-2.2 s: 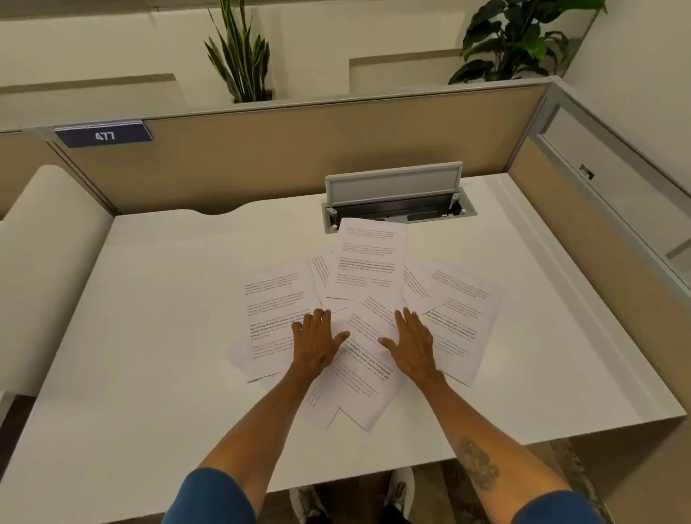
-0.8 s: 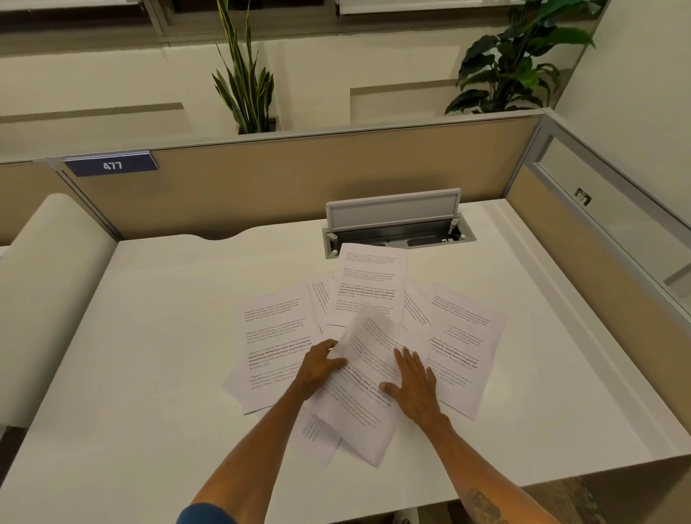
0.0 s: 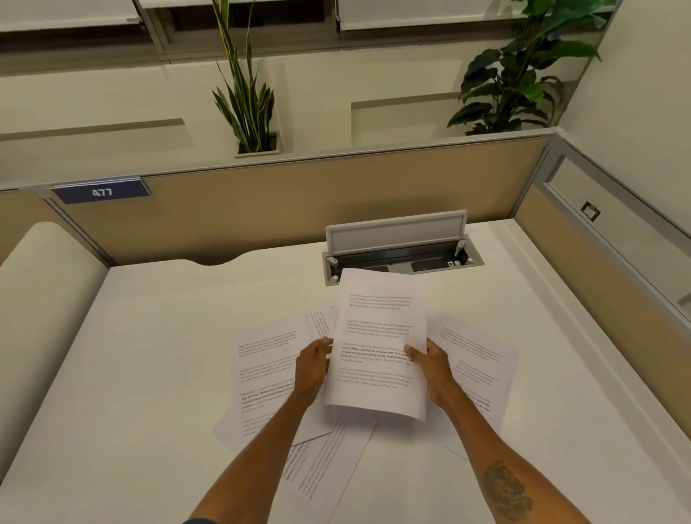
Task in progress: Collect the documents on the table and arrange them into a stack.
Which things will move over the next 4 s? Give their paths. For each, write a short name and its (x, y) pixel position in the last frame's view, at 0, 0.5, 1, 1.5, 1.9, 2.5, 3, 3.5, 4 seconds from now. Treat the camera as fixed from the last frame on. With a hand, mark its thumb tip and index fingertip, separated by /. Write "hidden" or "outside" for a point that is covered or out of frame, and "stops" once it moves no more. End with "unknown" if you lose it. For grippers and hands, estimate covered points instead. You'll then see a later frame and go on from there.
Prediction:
printed paper sheet: (378, 344) (405, 335) (404, 331) (403, 334) (394, 325) (345, 333) (323, 339) (340, 328) (337, 345)
printed paper sheet: (364, 307) (362, 299) (361, 297) (359, 298) (344, 304) (296, 310) hidden hidden hidden
printed paper sheet: (272, 376) (272, 376) (272, 376) (272, 376) (272, 376) (272, 376) (272, 376) (285, 384) (282, 378)
left hand: (328, 341)/(336, 347) (360, 323)/(333, 313) (359, 328)/(332, 313) (355, 330)/(337, 319) (336, 326)/(337, 326) (310, 356)/(315, 352) (252, 349)/(269, 352) (256, 395)/(227, 390) (240, 369)/(240, 372)
right hand: (406, 348)/(408, 336) (430, 338)/(432, 329) (428, 334)/(430, 324) (430, 337)/(431, 328) (419, 327)/(417, 321) (368, 326)/(373, 318) (347, 330)/(349, 319) (363, 325)/(365, 315) (359, 340)/(361, 331)

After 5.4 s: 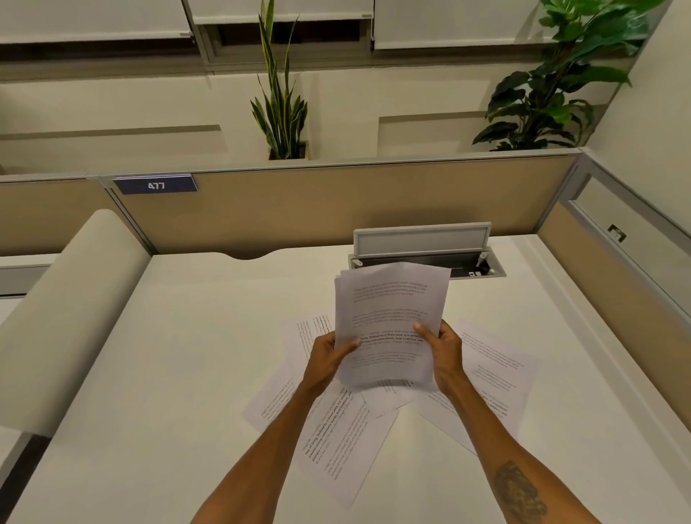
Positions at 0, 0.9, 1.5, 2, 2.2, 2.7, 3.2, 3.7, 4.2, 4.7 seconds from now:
printed paper sheet: (389, 327) (385, 334) (369, 326) (360, 338) (366, 341) (391, 351) (432, 354) hidden hidden hidden
printed paper sheet: (484, 384) (484, 384) (484, 384) (478, 381) (479, 384) (494, 391) (522, 376) (472, 368) (443, 357) (425, 346)
printed paper sheet: (318, 346) (318, 346) (318, 346) (318, 346) (318, 346) (318, 346) (318, 346) (318, 346) (318, 346) (348, 335)
left hand: (358, 342)/(359, 335) (361, 347)/(362, 343) (345, 334)/(349, 337) (337, 343)/(342, 348) (342, 345)/(348, 350) (369, 354)/(371, 358) (413, 355)/(412, 357) (442, 360)/(440, 366) (407, 336)/(412, 344) (329, 326)/(324, 312)
right hand: (414, 326)/(417, 318) (417, 348)/(415, 342) (455, 373)/(469, 365) (477, 402)/(513, 407) (485, 416)/(520, 411) (524, 415)/(529, 413) (554, 399)/(550, 394) (499, 382)/(506, 368) (469, 370)/(470, 356) (446, 357)/(450, 345)

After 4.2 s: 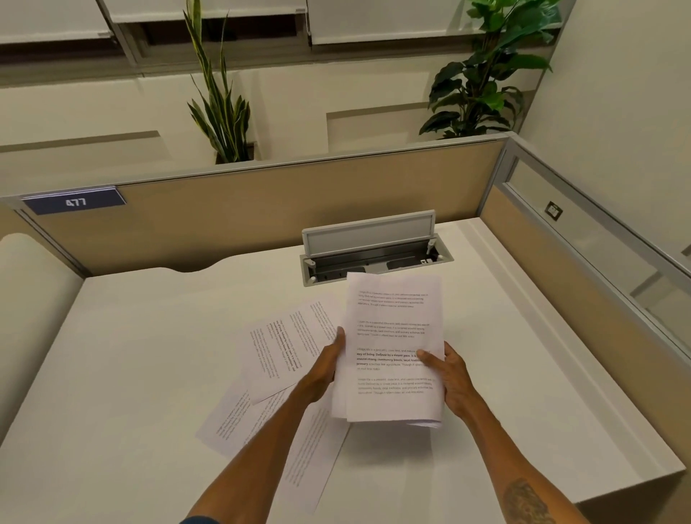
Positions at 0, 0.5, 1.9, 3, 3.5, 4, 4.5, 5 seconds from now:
printed paper sheet: (394, 347) (375, 336) (328, 321) (301, 348) (296, 348) (262, 329) (256, 334) (261, 337)
printed paper sheet: (292, 346) (300, 342) (281, 304) hidden hidden hidden hidden hidden
left hand: (352, 332)/(361, 338) (280, 331)/(274, 317) (272, 331)/(276, 325) (275, 362)/(278, 350) (274, 366)/(278, 360) (243, 346)/(248, 347) (235, 348)/(241, 351) (240, 353)/(245, 356)
right hand: (417, 357)/(418, 342) (396, 347)/(399, 335) (352, 329)/(357, 317) (324, 346)/(325, 334) (324, 350)/(327, 339) (364, 368)/(404, 366) (369, 380)/(399, 361) (376, 377)/(382, 378)

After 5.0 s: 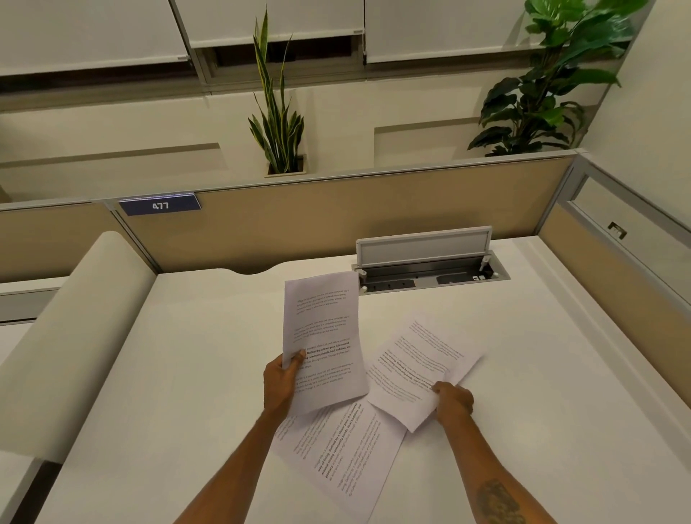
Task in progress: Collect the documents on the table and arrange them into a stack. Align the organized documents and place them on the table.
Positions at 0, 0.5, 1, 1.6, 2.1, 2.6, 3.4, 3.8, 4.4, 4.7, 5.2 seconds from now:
printed paper sheet: (421, 370) (427, 364) (451, 339) (390, 346) (394, 349) (406, 351) (414, 358) (404, 340) hidden hidden hidden
printed paper sheet: (335, 443) (335, 443) (335, 443) (335, 443) (335, 443) (340, 436) (301, 375) (340, 355) (363, 335) (366, 357) (366, 351)
left hand: (303, 355)/(306, 359) (301, 358)/(306, 362) (295, 344)/(299, 348) (350, 358)/(355, 360) (327, 358)/(334, 365) (330, 440)/(290, 451) (265, 370)/(266, 375) (308, 340)/(304, 341) (325, 335)/(322, 329) (337, 365)/(326, 347) (335, 358)/(336, 348)
right hand: (432, 392)/(438, 394) (454, 390)/(454, 380) (475, 359)/(474, 352) (416, 348)/(418, 340) (419, 349)/(417, 339) (431, 349)/(428, 340) (437, 353)/(435, 344) (398, 343)/(396, 336) (388, 338)/(390, 328) (387, 358)/(396, 338) (391, 348)/(390, 337)

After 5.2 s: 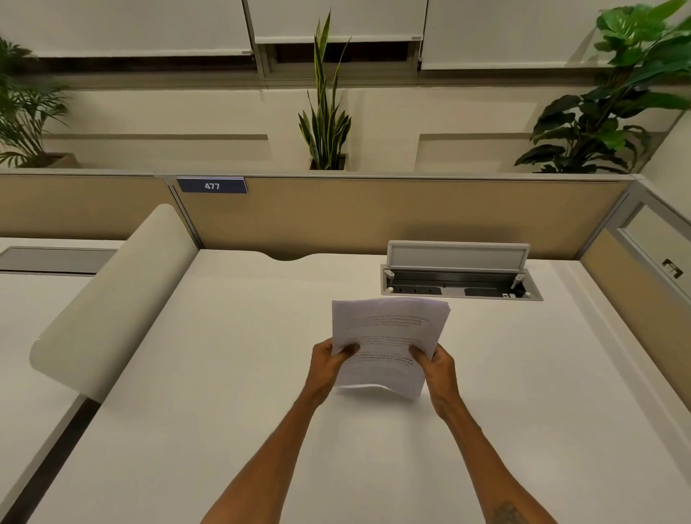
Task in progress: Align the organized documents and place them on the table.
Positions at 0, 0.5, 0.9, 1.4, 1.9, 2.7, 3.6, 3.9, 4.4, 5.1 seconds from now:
printed paper sheet: (385, 347) (388, 348) (387, 347) (388, 349) (385, 348) (384, 318) (387, 351) stops
left hand: (355, 348)/(357, 339) (360, 354)/(352, 337) (364, 360)/(359, 346) (363, 367)/(361, 354) (360, 367)/(360, 352) (366, 347)/(366, 335) (350, 378)/(346, 364) (347, 373)/(346, 361) (346, 373)/(342, 358) (339, 374)/(339, 364)
right hand: (410, 348)/(411, 337) (410, 358)/(416, 344) (410, 357)/(411, 346) (408, 363)/(409, 352) (405, 369)/(407, 356) (408, 365)/(413, 345) (415, 378)/(420, 369) (419, 378)/(423, 369) stops

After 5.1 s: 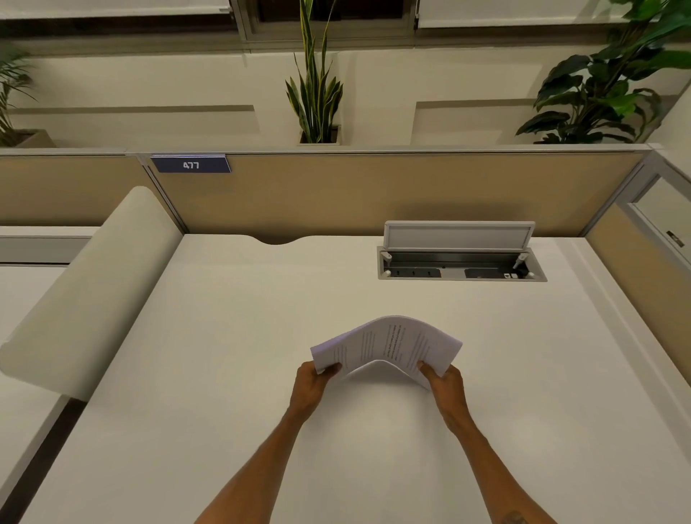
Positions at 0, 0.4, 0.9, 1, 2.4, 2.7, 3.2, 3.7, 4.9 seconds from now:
printed paper sheet: (387, 342) (381, 337) (393, 314) (389, 315) (387, 336) (386, 339) (381, 342) (390, 337) (385, 343)
left hand: (335, 368)/(335, 357) (334, 354)/(332, 344) (363, 320)/(363, 316) (368, 324)/(367, 319) (358, 340)/(358, 330) (358, 339)/(359, 326) (358, 344)/(360, 332) (345, 349)/(352, 341) (356, 346)/(360, 330)
right hand: (421, 365)/(423, 355) (420, 361)/(421, 353) (395, 360)/(403, 341) (391, 363)/(401, 343) (408, 340)/(408, 333) (408, 343)/(410, 332) (394, 309)/(418, 268) (329, 335)/(338, 293) (417, 326)/(446, 286)

